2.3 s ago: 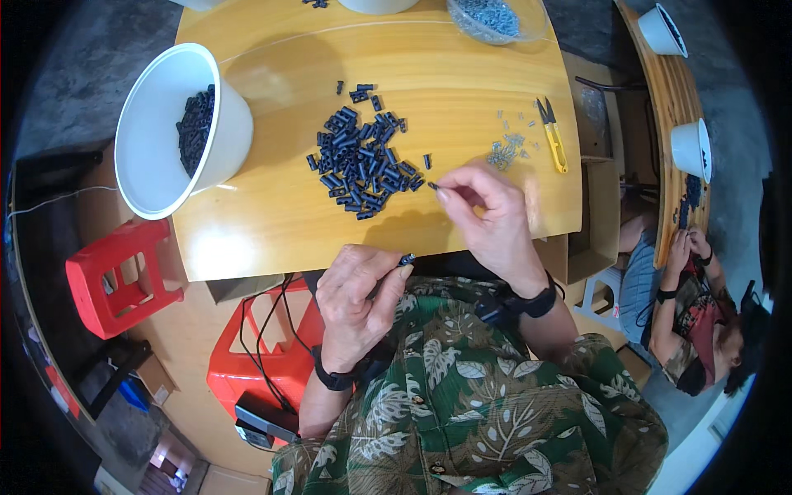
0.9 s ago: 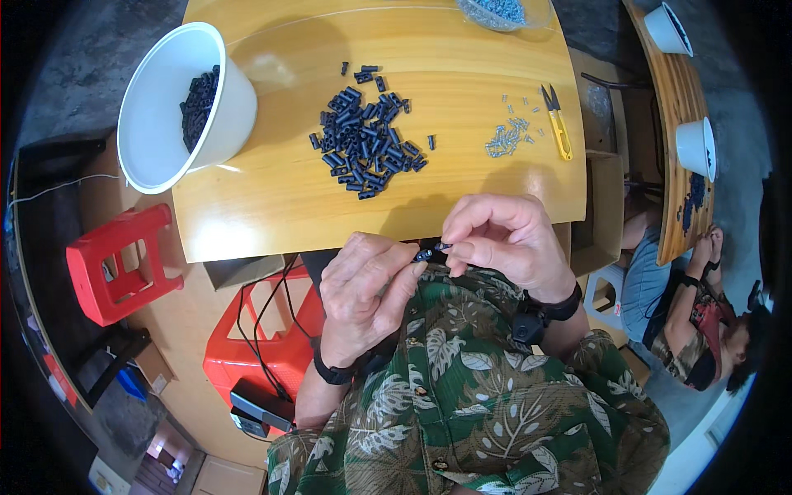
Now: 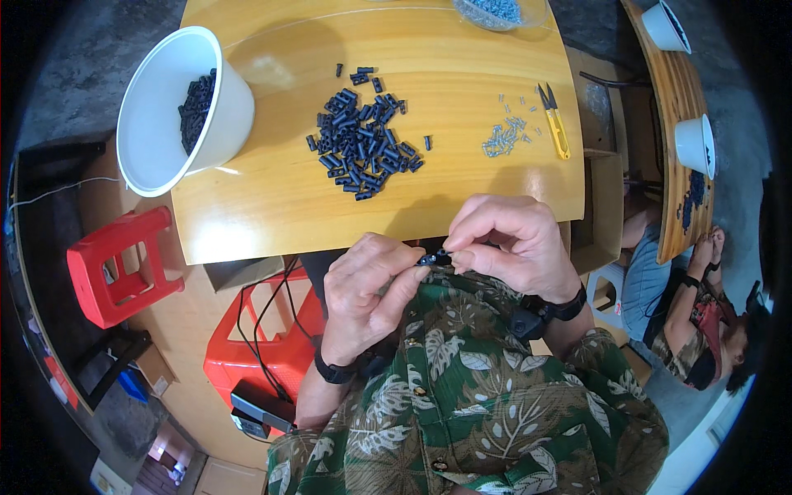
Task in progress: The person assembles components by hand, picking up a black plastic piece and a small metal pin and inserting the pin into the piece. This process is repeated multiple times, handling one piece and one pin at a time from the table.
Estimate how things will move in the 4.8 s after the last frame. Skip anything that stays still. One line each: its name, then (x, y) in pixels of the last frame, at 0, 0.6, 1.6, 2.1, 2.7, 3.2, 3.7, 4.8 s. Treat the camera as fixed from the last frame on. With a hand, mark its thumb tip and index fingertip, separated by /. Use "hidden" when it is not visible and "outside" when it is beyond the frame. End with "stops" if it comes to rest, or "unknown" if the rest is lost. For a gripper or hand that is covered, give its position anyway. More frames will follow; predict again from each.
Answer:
black plastic barrel piece: (427, 260) (428, 263) (420, 256) (423, 260) (425, 256) (422, 250) hidden (220, 283)
left hand: (423, 269)/(417, 255) (424, 272)/(421, 259) (415, 267)/(411, 253) (415, 272)/(410, 257) (413, 266)/(414, 252) (415, 266)/(415, 245) (432, 276)/(434, 254) (230, 288)/(218, 286)
right hand: (458, 255)/(454, 249) (455, 264)/(452, 255) (445, 258)/(437, 253) (449, 242)/(437, 236) (439, 248)/(439, 254) (420, 257)/(422, 248) (431, 280)/(414, 259) (429, 213)/(423, 219)

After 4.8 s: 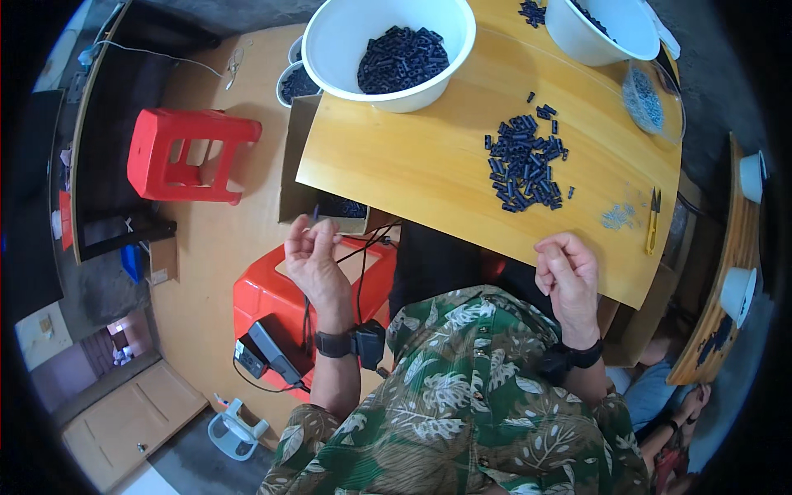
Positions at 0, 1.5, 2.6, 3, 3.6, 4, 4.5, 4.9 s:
black plastic barrel piece: hidden hidden hidden hidden (548, 186) (573, 233) (544, 252) (534, 249)
small black plastic plunger: hidden hidden hidden hidden hidden (551, 222) (567, 224) (567, 224)
left hand: (325, 223)/(311, 215) (467, 194)/(469, 168) (470, 193)/(474, 170) (472, 194)/(475, 173) (476, 193)/(479, 174) (483, 204)/(489, 184) (535, 263)/(548, 238) (520, 254)/(527, 236)
right hand: (548, 247)/(537, 249) (558, 203)/(567, 199) (560, 203)/(564, 199) (559, 199)/(561, 194) (552, 194)/(559, 193) (575, 242)/(577, 231) (551, 257)/(547, 247) (537, 241)/(529, 242)

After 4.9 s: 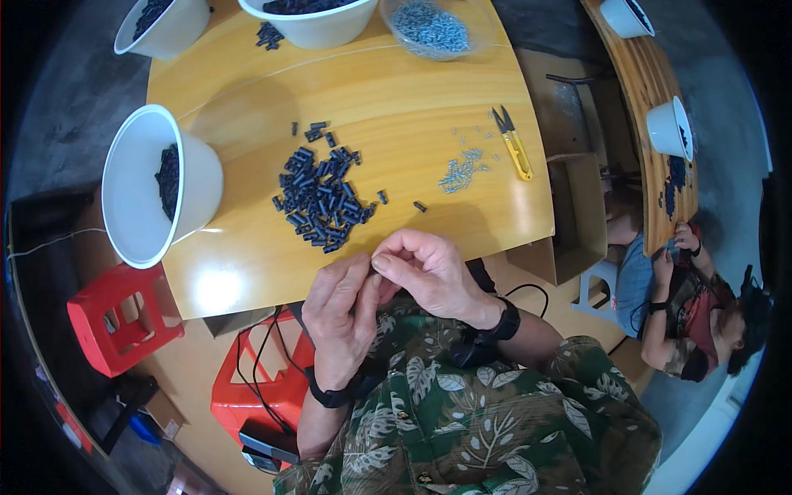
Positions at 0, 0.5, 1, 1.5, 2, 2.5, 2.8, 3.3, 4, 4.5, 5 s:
black plastic barrel piece: (378, 270) (373, 268) (367, 268) (365, 268) (365, 269) (379, 291) (384, 297) (388, 297) (387, 298) (368, 280) (364, 275)
small black plastic plunger: (420, 205) (420, 205) (399, 172) (374, 201) stops
left hand: (374, 278)/(367, 260) (370, 277)/(363, 266) (366, 276)/(360, 268) (363, 272)/(358, 269) (360, 274)/(356, 271) (381, 297)/(373, 288) (383, 305)/(375, 295) (377, 305)/(378, 294) (383, 307)/(377, 301) (369, 286)/(363, 275) (362, 281)/(356, 272)
right hand: (376, 261)/(373, 264) (426, 211)/(428, 202) (413, 176)/(415, 170) (458, 143)/(463, 142) (450, 134)/(453, 133) (404, 282)/(398, 278) (402, 291)/(396, 282) (402, 299)/(391, 289) (395, 292)/(389, 285) (372, 273)/(375, 271) (395, 200)/(384, 191)

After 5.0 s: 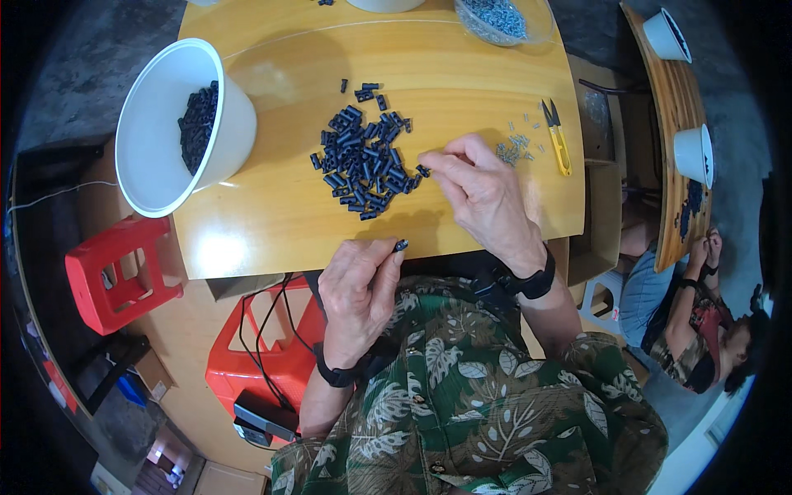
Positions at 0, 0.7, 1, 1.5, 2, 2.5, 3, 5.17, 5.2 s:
black plastic barrel piece: (400, 246) (406, 247) (410, 253) (422, 272) (423, 274) (426, 277) (422, 273) hidden hidden
small black plastic plunger: (427, 163) (443, 166) (435, 211) (445, 261) (441, 274) (439, 278) (432, 275) hidden hidden
left hand: (397, 252)/(392, 242) (401, 254)/(397, 244) (404, 261)/(401, 249) (412, 281)/(409, 269) (414, 284)/(412, 270) (411, 285)/(411, 270) (411, 283)/(411, 272) (429, 293)/(429, 268) (429, 294)/(429, 269)
right hand: (440, 173)/(431, 163) (448, 173)/(457, 170) (439, 216)/(427, 200) (456, 260)/(446, 250) (451, 271)/(445, 263) (451, 277)/(449, 272) (445, 274)/(443, 273) (432, 298)/(405, 276) (432, 300)/(403, 279)

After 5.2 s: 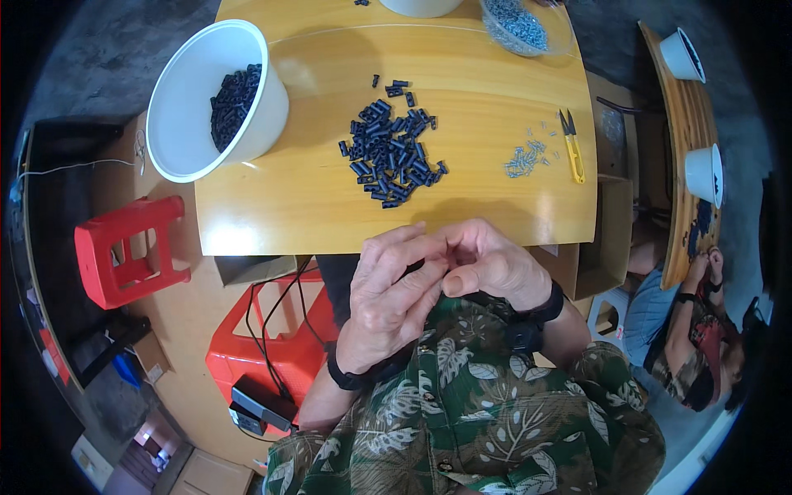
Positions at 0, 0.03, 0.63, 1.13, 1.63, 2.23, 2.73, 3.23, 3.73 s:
left hand: (443, 284)/(446, 258) (444, 285)/(446, 259) (443, 285)/(447, 262) (296, 272)/(285, 265) (232, 282)/(223, 275) (366, 212)/(350, 181) (368, 207)/(350, 177) stops
right hand: (448, 286)/(422, 266) (448, 288)/(420, 268) (445, 280)/(422, 267) (456, 229)/(448, 235) (457, 222)/(453, 229) (454, 176)/(454, 168) (426, 173)/(430, 170) (443, 173)/(447, 172) (437, 177)/(437, 170)

